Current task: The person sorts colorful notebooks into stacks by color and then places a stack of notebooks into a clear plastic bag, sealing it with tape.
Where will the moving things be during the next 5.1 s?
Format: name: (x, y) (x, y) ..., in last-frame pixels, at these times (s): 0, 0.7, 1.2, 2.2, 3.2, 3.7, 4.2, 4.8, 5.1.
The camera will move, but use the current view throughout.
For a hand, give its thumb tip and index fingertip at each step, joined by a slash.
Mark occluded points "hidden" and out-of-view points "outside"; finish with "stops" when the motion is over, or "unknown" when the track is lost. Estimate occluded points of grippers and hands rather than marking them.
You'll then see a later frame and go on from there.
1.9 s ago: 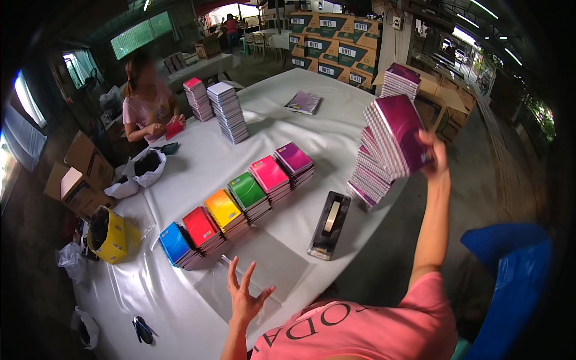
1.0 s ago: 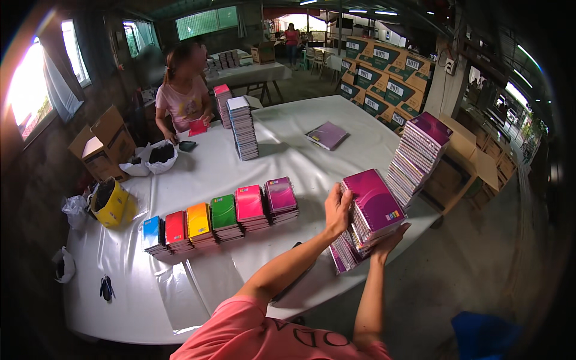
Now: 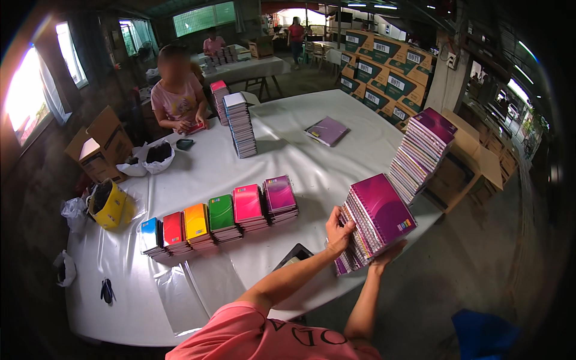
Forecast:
wrapped pack of purple-covered notebooks: (378, 213) (377, 211) (382, 180) (402, 164) (394, 165) stops
stack of wrapped notebook packs: (353, 253) (353, 248) (365, 217) (383, 201) (372, 202) stops
pair of red spiral notebooks: (173, 229) (173, 229) (173, 229) (173, 229) (173, 229) (173, 229) (173, 229) (178, 224) (149, 204)
left hand: (353, 219)/(346, 215) (345, 233)/(332, 227) (357, 203)/(343, 206) (376, 186)/(351, 190) (180, 289)/(170, 263) (192, 313)/(182, 292) (167, 241)/(154, 234) (153, 236)/(153, 234) (153, 248)/(152, 236)
right hand: (405, 240)/(393, 227) (336, 261)/(364, 252) (346, 239)/(378, 226) (366, 228)/(393, 216) (319, 238)/(364, 220) (189, 275)/(183, 265) (181, 248)/(174, 217) (194, 235)/(186, 222) (161, 215)/(162, 204)

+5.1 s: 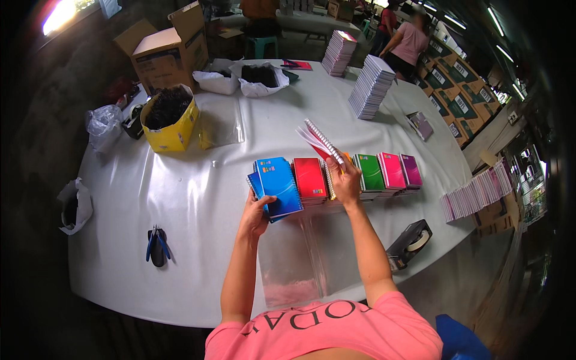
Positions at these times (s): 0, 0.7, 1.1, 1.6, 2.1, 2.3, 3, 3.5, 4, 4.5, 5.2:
pair of blue spiral notebooks: (276, 188) (306, 173) (322, 221) (335, 242) (332, 229) (329, 228) (301, 204) (295, 198) (331, 216) (320, 209) (305, 197)
pair of red spiral notebooks: (321, 143) (312, 215) (364, 217) (354, 266) (356, 262) (351, 262) (311, 237) (308, 230) (320, 235) (308, 229) (304, 218)
pair of yellow spiral notebooks: (335, 178) (335, 178) (335, 178) (335, 178) (335, 178) (335, 178) (340, 177) (347, 166) (335, 263) (328, 244) (324, 255)
pair of pink spiral notebooks: (392, 170) (392, 170) (392, 170) (392, 170) (392, 170) (392, 170) (392, 170) (392, 170) (392, 170) (387, 169) (338, 218)
left hand: (276, 198)/(265, 180) (306, 208)/(300, 189) (314, 224)/(310, 200) (332, 255)/(334, 235) (337, 248)/(337, 232) (330, 245)/(330, 231) (309, 240)/(297, 219) (303, 226)/(293, 211) (326, 254)/(330, 236) (323, 245)/(318, 228) (313, 223)/(317, 215)
right hand: (326, 161)/(328, 147) (312, 242)/(319, 209) (370, 229)/(367, 212) (367, 253)/(357, 260) (369, 244)/(363, 250) (365, 247)/(356, 253) (351, 198)/(337, 176) (355, 179)/(353, 167) (354, 246)/(337, 243) (390, 189)/(384, 170) (337, 243)/(329, 231)

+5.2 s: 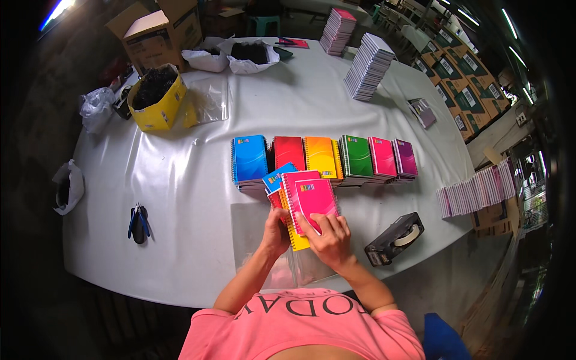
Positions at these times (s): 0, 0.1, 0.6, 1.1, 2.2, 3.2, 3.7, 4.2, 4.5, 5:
pair of blue spiral notebooks: (278, 177) (285, 179) (290, 186) (280, 189) (327, 214) (284, 263) (289, 256) stops
pair of red spiral notebooks: (275, 200) (279, 203) (278, 208) (271, 210) hidden (284, 258) (288, 251) stops
pair of yellow spiral notebooks: (297, 241) (299, 249) (288, 253) (282, 254) hidden (285, 253) (289, 246) stops
pair of pink spiral notebooks: (311, 202) (313, 208) (309, 222) (303, 222) hidden (286, 253) (289, 244) stops
pair of purple spiral notebooks: (406, 157) (406, 157) (402, 156) (406, 149) (291, 253) (285, 245) (289, 237) stops
left hand: (286, 206)/(293, 198) (290, 212)/(298, 201) (294, 219)/(299, 213) (289, 221)/(290, 209) (280, 237)/(299, 229) (296, 272)/(269, 237) (302, 260)/(269, 231) (301, 265)/(272, 229) (302, 259)/(273, 233) (300, 263)/(272, 235)
right hand: (310, 230)/(301, 215) (305, 243)/(298, 222) (400, 178)/(404, 150) (412, 161)/(413, 150) (307, 265)/(294, 260) (282, 271)/(293, 240) (281, 263)/(297, 228) (287, 259)/(299, 233) (286, 261)/(295, 237) (299, 275)/(318, 227)

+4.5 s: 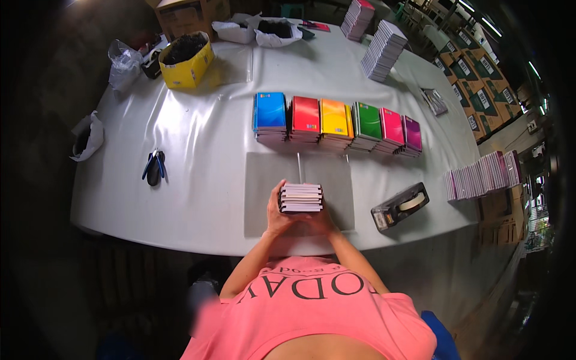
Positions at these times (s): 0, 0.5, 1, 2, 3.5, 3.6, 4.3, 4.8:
pair of blue spiral notebooks: (301, 209) (301, 211) (293, 212) (301, 190) (302, 184) (298, 183) stops
clear plastic wrapping sheet: (299, 178) (299, 178) (299, 178) (299, 178) (295, 196) (294, 194) (305, 194) (303, 190)
left hand: (309, 212)/(284, 184) (307, 216)/(283, 186) (303, 216)/(286, 189) (276, 206)/(253, 188) (299, 214)/(291, 167) (310, 220)/(297, 166) (284, 174)/(263, 144) (284, 185)/(286, 171)
right hand: (294, 214)/(305, 191) (305, 222)/(328, 175) (291, 229)/(295, 183) (296, 192)/(299, 187) (295, 188)/(302, 185) (295, 188)/(309, 178) (293, 190)/(314, 164) (295, 191)/(316, 166)

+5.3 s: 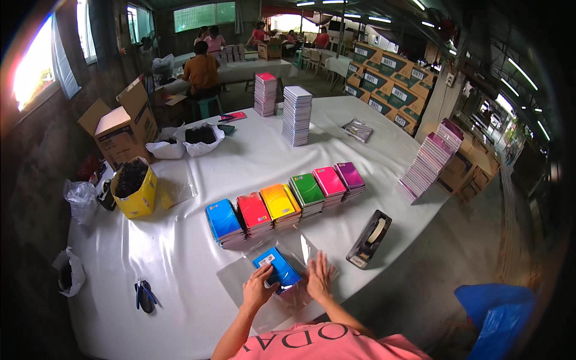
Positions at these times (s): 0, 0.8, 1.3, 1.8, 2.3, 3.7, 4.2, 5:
left hand: (276, 286)/(271, 268) (277, 283)/(273, 260) (276, 279)/(278, 258) (276, 281)/(279, 259) (277, 285)/(276, 264) (277, 275)/(270, 266) (281, 279)/(270, 261) (284, 280)/(274, 261)
right hand: (305, 273)/(312, 258) (308, 265)/(311, 261) (285, 278)/(285, 275) (283, 270)/(286, 251) (288, 264)/(266, 262) (280, 272)/(249, 258) (366, 246)/(371, 249) (364, 260)/(365, 258)

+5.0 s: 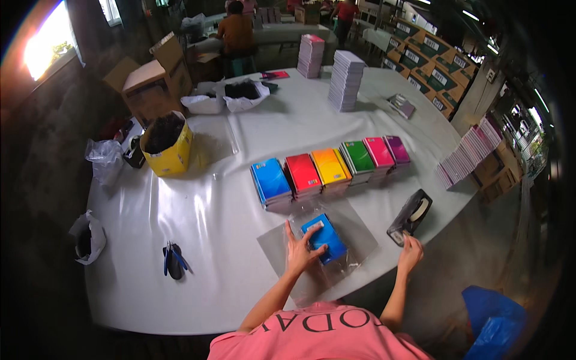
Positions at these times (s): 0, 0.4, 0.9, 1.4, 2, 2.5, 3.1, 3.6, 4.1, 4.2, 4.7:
pair of blue spiral notebooks: (324, 238) (322, 238) (320, 235) (319, 254) (321, 250) (322, 249) (325, 250) (324, 250) (325, 250) (322, 249) (319, 253)
clear plastic wrapping sheet: (326, 243) (325, 244) (322, 242) (319, 256) (322, 257) (322, 257) (326, 254) (325, 255) (326, 256) (323, 255) (322, 259)
left hand: (326, 248)/(317, 227) (322, 247)/(313, 224) (320, 247)/(286, 228) (336, 266)/(290, 242) (306, 273)/(317, 246) (307, 278)/(320, 244) (312, 273)/(327, 243) (311, 272)/(329, 243) (309, 273)/(333, 246) (306, 274)/(330, 247) (300, 273)/(326, 251)
right hand: (402, 237)/(403, 234) (320, 239)/(316, 205) (318, 238)/(324, 212) (320, 260)/(325, 223) (331, 257)/(340, 226) (333, 258)/(324, 239) (403, 222)/(410, 219) (416, 219)/(410, 220) (395, 231)/(397, 222) (370, 233)/(371, 207) (319, 244)/(315, 201)

